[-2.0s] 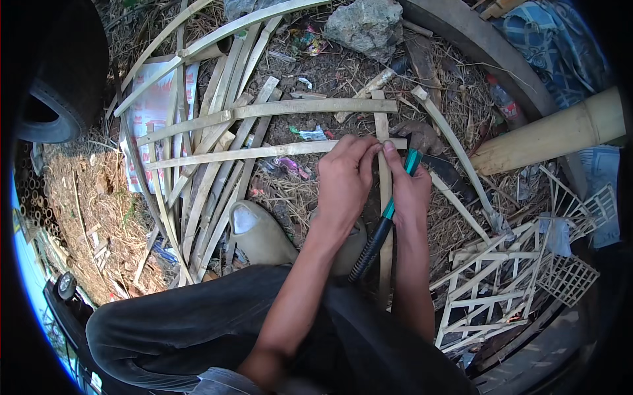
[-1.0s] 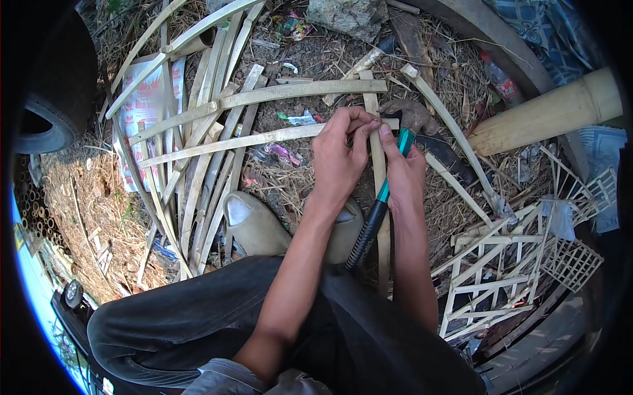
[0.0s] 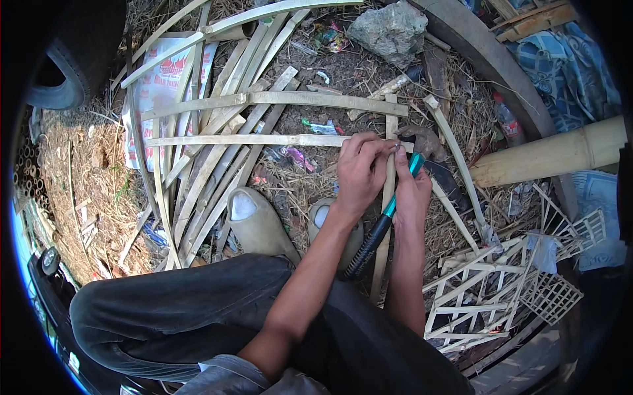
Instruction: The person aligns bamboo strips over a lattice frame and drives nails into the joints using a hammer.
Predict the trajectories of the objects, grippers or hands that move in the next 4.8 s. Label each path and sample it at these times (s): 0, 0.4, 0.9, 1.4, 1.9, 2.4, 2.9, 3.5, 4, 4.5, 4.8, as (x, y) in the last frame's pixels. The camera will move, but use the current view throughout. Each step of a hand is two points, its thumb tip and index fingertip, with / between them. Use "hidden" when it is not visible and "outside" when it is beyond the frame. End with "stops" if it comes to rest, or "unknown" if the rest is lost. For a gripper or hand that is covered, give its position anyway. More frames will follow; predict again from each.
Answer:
claw hammer with green and black handle: (398, 195) (400, 194) (400, 193) (401, 194) (399, 193) (401, 196) (401, 197) (440, 208) (419, 205) (425, 217) (413, 218)
left hand: (387, 149)/(389, 143) (387, 147)/(384, 147) (388, 146)/(380, 148) (388, 150)/(379, 153) (387, 151)/(377, 153) (387, 154)/(375, 158) (384, 154)/(375, 159) (387, 158)/(391, 149) (392, 156)/(398, 148) (390, 159)/(394, 154) (385, 157)/(391, 153)
right hand: (400, 148)/(393, 152) (403, 148)/(397, 152) (403, 147)/(396, 153) (401, 152)/(397, 154) (402, 149)/(398, 152) (398, 163)/(398, 168) (394, 162)/(396, 171) (456, 166)/(440, 177) (426, 194)/(402, 218) (401, 198)/(413, 214) (390, 204)/(400, 222)

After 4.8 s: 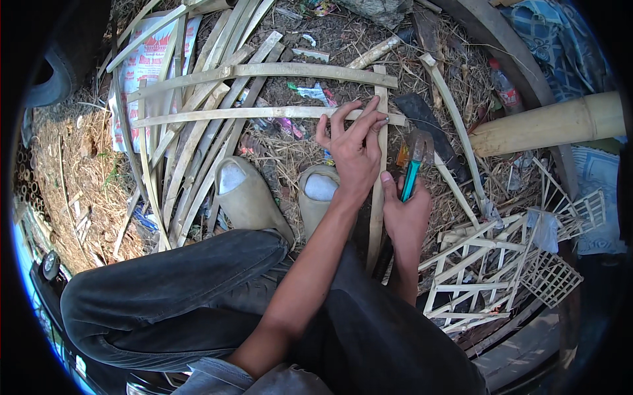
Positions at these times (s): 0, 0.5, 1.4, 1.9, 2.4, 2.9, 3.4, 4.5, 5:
claw hammer with green and black handle: (408, 188) (410, 188) (592, 269) (517, 195) (444, 150) (397, 128) (400, 137) stops
small metal nail: (386, 118) (386, 122) (401, 129) (387, 129) (380, 124) stops
left hand: (376, 123)/(383, 118) (382, 126)/(383, 120) (385, 128)/(387, 121) (381, 130)/(382, 124) (370, 127)/(371, 120) (380, 130)/(377, 109) (372, 127)/(376, 120) (207, 148)/(229, 61) unknown
right hand: (384, 174)/(396, 193) (387, 171)/(390, 194) (515, 261)/(481, 244) (352, 207)/(333, 198) unknown

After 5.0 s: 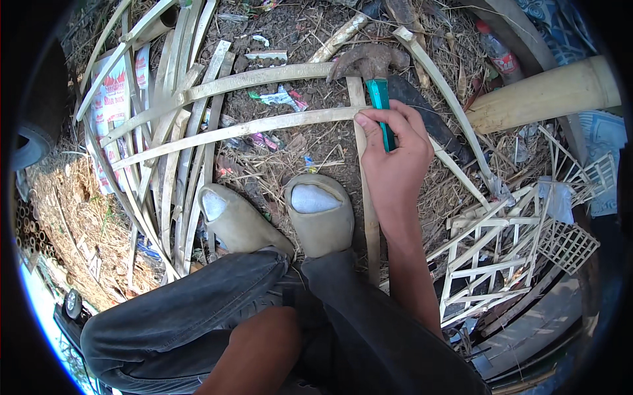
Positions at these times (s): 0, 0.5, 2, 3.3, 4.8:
claw hammer with green and black handle: (385, 124) (380, 121) (414, 174) (403, 135) hidden
right hand: (366, 119)/(369, 113) (365, 120)/(367, 112) (402, 181)/(398, 176) (368, 113)/(376, 110) (363, 100)/(370, 91)

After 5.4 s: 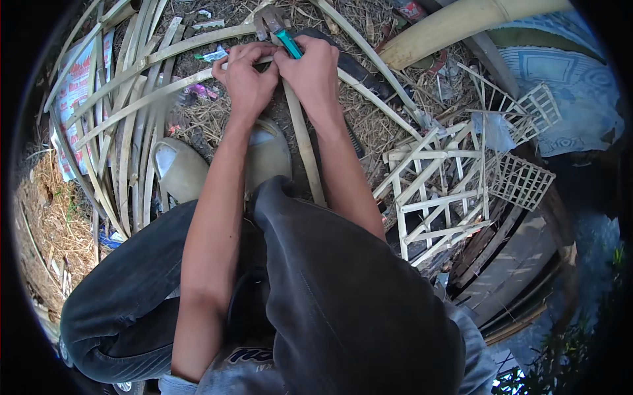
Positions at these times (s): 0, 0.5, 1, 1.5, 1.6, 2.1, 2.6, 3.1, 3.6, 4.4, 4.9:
claw hammer with green and black handle: (303, 65) (304, 84) (306, 70) (318, 70) (333, 67) (331, 82) (334, 84) (332, 97) (330, 79) (312, 87) (336, 82)
small metal nail: hidden hidden hidden (292, 61) (292, 60) (292, 61) (290, 59) (292, 58) (288, 43) (279, 48) (279, 46)
left hand: (274, 64)/(273, 54) (254, 55)/(251, 43) (279, 66)/(276, 56) (284, 66)/(282, 62) (288, 65)/(284, 62) (288, 70)/(284, 67) (287, 64)/(283, 61) (290, 64)/(288, 60) (284, 47)/(282, 44) (274, 54)/(273, 49) (275, 51)/(275, 48)
right hand: (278, 53)/(290, 47) (269, 45)/(278, 39) (286, 54)/(291, 52) (294, 56)/(295, 57) (308, 54)/(311, 58) (324, 74)/(311, 88) (329, 77)/(317, 97) (305, 84)/(316, 104) (299, 78)/(314, 72) (281, 85)/(299, 82) (307, 64)/(317, 76)

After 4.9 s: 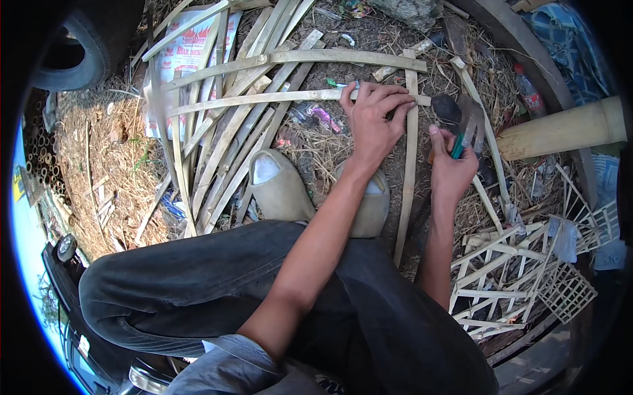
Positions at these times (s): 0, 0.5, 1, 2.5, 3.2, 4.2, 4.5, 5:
claw hammer with green and black handle: (454, 158) (449, 134) (448, 137) (447, 129) (447, 128) (447, 131) (449, 131) (454, 162)
right hand: (433, 129)/(439, 144) (426, 109)/(436, 114) (423, 113)/(432, 118) (427, 105)/(435, 119) (423, 101)/(429, 111) (423, 102)/(431, 109) (426, 100)/(431, 110) (455, 149)/(441, 163)

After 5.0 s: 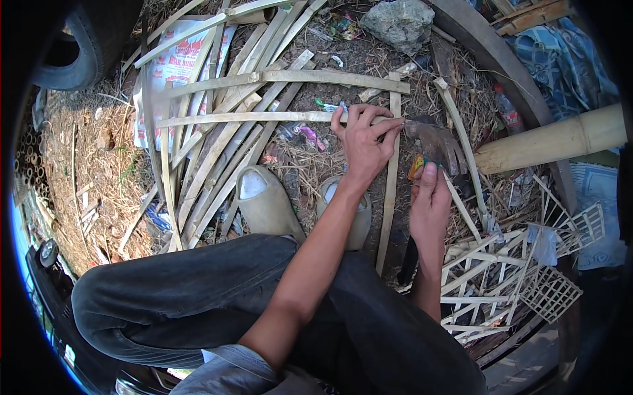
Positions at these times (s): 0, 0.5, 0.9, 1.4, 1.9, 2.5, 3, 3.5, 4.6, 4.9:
claw hammer with green and black handle: (429, 178) (437, 183) (415, 174) (433, 185) (434, 187) (423, 181) (417, 176) (430, 187) (430, 177) (434, 177)
right hand: (430, 166)/(418, 179) (434, 168)/(419, 178) (418, 163)/(412, 166) (428, 168)/(421, 165) (426, 174)/(421, 168) (414, 165)/(412, 163) (409, 167)/(406, 164) (423, 171)/(426, 159) (430, 164)/(431, 148) (424, 164)/(422, 158)

